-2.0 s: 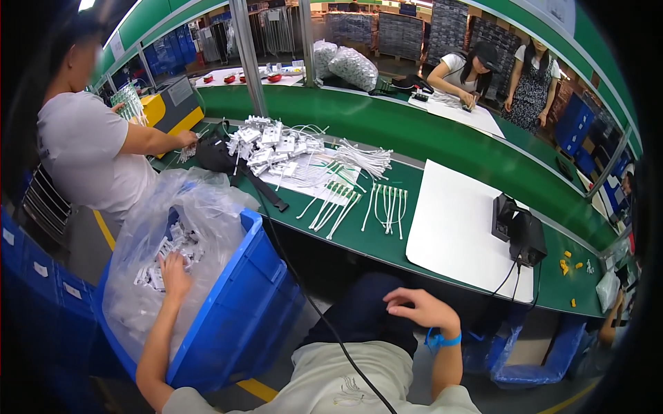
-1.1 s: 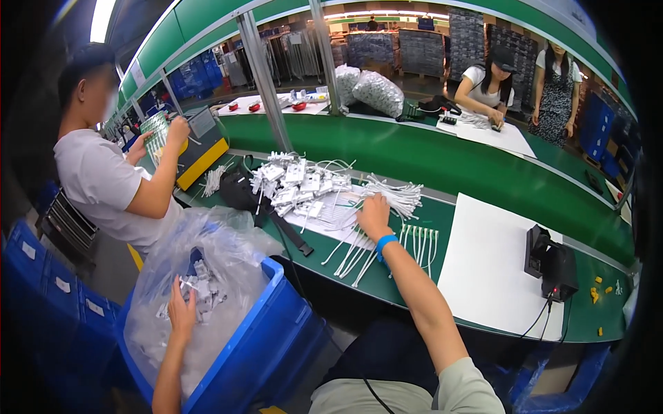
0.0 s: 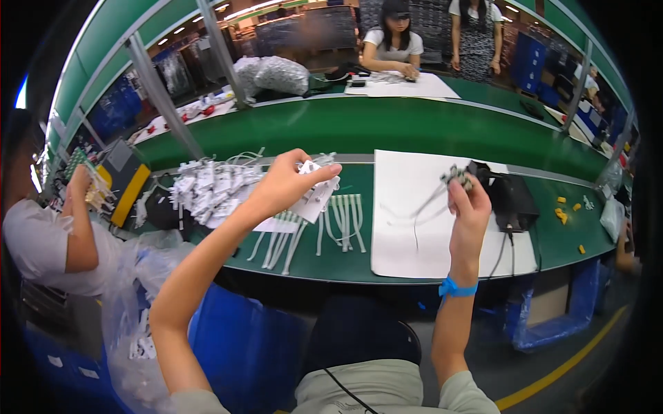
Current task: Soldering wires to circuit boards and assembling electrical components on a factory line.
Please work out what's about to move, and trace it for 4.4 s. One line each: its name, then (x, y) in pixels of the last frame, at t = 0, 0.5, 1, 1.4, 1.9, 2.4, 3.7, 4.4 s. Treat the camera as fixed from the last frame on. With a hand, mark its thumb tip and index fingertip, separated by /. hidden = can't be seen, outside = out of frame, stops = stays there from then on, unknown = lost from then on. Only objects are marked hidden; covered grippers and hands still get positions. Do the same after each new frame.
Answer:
white plastic housing: (316, 193) (396, 221) (402, 218) stops
small green circuit board with white wire: (459, 176) (469, 207) (421, 201) (384, 205) (360, 197) (366, 225) (329, 207) hidden
small green circuit board with white wire: (450, 178) (460, 203) (418, 195) (398, 205) (370, 218) (338, 233) (316, 204) hidden
left hand: (336, 170)/(315, 176) (401, 205)/(389, 205) (416, 185)/(426, 190) (378, 186)/(388, 201) (354, 177)/(361, 203) (367, 232)/(365, 238) (319, 211)/(321, 208) (281, 188)/(315, 185)
right hand: (452, 180)/(450, 178) (462, 208)/(457, 213) (414, 202)/(417, 200) (386, 209)/(390, 204) (361, 205)/(363, 202) (366, 230)/(374, 244) (327, 216)/(334, 220) (298, 231)/(297, 225)

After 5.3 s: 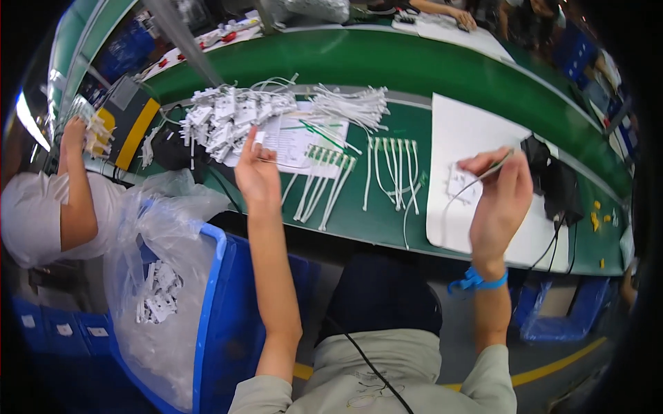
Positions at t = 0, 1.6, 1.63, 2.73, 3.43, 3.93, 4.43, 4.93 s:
white plastic housing: (462, 183) (462, 183) (462, 183) (460, 182) (464, 177) (463, 168) (470, 158) (446, 164)
small green circuit board with white wire: (499, 162) (459, 167) (459, 167) (456, 167) (459, 159) (463, 154) (461, 138) (450, 150)
left hand: (252, 145)/(252, 127) (458, 201)/(448, 161) (458, 202)/(448, 161) (459, 207)/(448, 163) (456, 194)/(450, 155) (463, 166)/(447, 136) (460, 142)/(459, 132) (447, 150)/(435, 134)
right hand: (515, 154)/(489, 154) (463, 170)/(464, 166) (463, 170)/(463, 166) (466, 175)/(461, 167) (462, 162)/(469, 155) (463, 157)/(465, 154) (475, 163)/(484, 146) (468, 170)/(467, 168)

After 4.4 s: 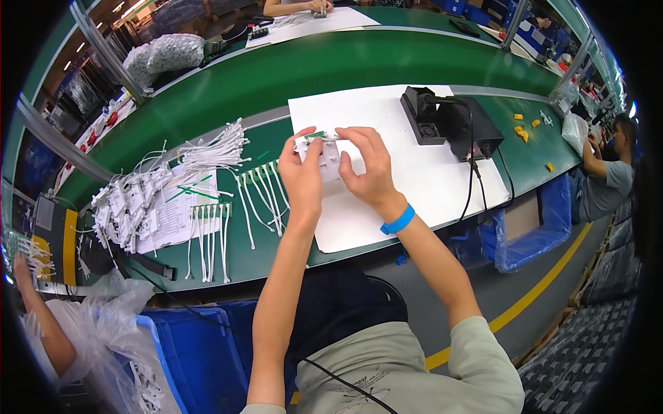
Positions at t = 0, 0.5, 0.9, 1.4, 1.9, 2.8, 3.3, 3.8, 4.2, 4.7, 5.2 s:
white plastic housing: (322, 155) (309, 169) (353, 176) (350, 177) (344, 178) (344, 175) (343, 178) (341, 180) stops
small green circuit board with white wire: (316, 136) (315, 151) (357, 162) (356, 171) (355, 167) (355, 166) (354, 172) stops
black soldering iron: (438, 100) (438, 100) (438, 100) (438, 100) (438, 100) (449, 104) (421, 129) (421, 117) (418, 152) (406, 163) (404, 163)
left hand: (317, 139)/(315, 128) (311, 152)/(297, 141) (359, 171)/(353, 159) (355, 164)/(346, 138) (360, 204)/(342, 170) (361, 201)/(355, 170) (354, 209)/(352, 176) stops
right hand: (340, 152)/(340, 132) (340, 161)/(340, 159) (375, 193)/(383, 198) (423, 105)/(439, 104) (429, 95)/(434, 104) (442, 100)/(448, 102) (421, 126)/(418, 119) (434, 111)/(429, 112) (420, 143)/(426, 147) (402, 154)/(410, 156) unknown

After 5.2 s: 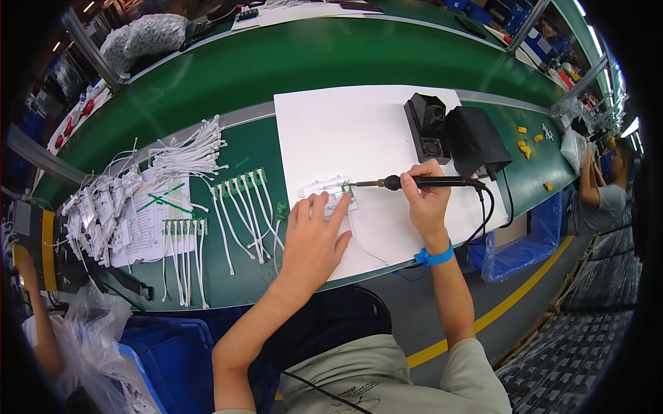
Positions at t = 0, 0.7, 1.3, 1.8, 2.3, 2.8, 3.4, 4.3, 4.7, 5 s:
white plastic housing: (328, 197) (329, 196) (323, 189) (318, 177) (319, 176) (320, 178) (321, 178) (321, 179) (325, 183) (331, 186)
small green circuit board with white wire: (347, 190) (347, 189) (342, 183) (334, 174) (333, 175) (334, 177) (333, 177) (334, 178) (339, 180) (344, 178)
black soldering iron: (406, 182) (403, 181) (421, 175) (406, 173) (401, 181) (394, 187) (390, 188) (399, 183) (413, 174) (423, 167)
left hand: (345, 234)/(344, 196) (344, 232)/(345, 195) (340, 224)/(337, 187) (331, 222)/(319, 177) (327, 217)/(319, 182) (321, 198)/(317, 183) (321, 199)/(319, 183) (321, 199)/(318, 185) (320, 203)/(318, 176) (323, 205)/(313, 169)

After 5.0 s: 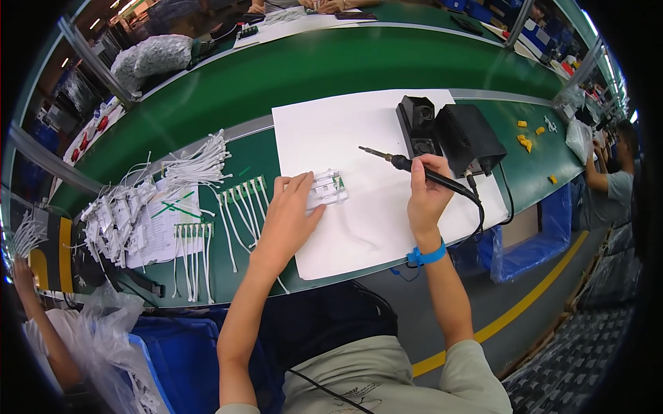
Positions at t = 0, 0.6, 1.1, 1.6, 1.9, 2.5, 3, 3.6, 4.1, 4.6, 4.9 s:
small green circuit board with white wire: (339, 182) (331, 174) stops
black soldering iron: (411, 167) (418, 148) (408, 142) (408, 142) (407, 142) (409, 147) (411, 147) (417, 140) (426, 140) (421, 141) (415, 151)
left hand: (320, 208)/(309, 174) (334, 202)/(306, 184) (334, 193)/(300, 177) outside outside outside outside (383, 229)/(371, 164) (366, 126)/(345, 25) (340, 242)/(315, 232) (328, 218)/(300, 193)
right hand: (413, 160)/(415, 161) (416, 153)/(423, 145) (402, 143)/(408, 137) (400, 135)/(405, 132) (401, 138)/(406, 135) (403, 144)/(409, 139) (405, 144)/(410, 139) (413, 140)/(417, 134) (419, 141)/(425, 134) (417, 143)/(423, 135) (412, 153)/(416, 146)

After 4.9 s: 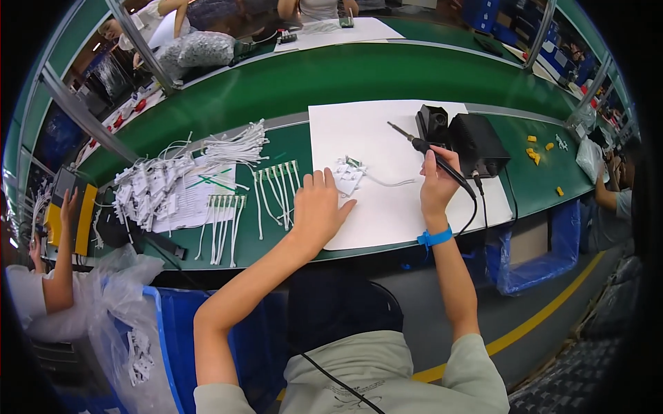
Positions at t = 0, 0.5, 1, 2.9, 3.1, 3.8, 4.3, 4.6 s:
black soldering iron: (428, 150) (388, 161) (383, 167) (416, 160) (425, 156) (440, 152) (435, 152) (434, 150)
left hand: (349, 203)/(327, 179) (353, 197)/(334, 174) (359, 195)/(336, 181) (361, 194)/(342, 169) (391, 191)/(391, 182) (361, 161)/(357, 158) (325, 173)/(326, 174) (327, 176)/(326, 174)
right hand: (425, 152)/(430, 146) (382, 156)/(391, 156) (377, 162)/(386, 165) (413, 154)/(419, 157) (426, 155)/(430, 156) (444, 149)/(445, 152) (437, 150)/(441, 152) (437, 150)/(441, 151)

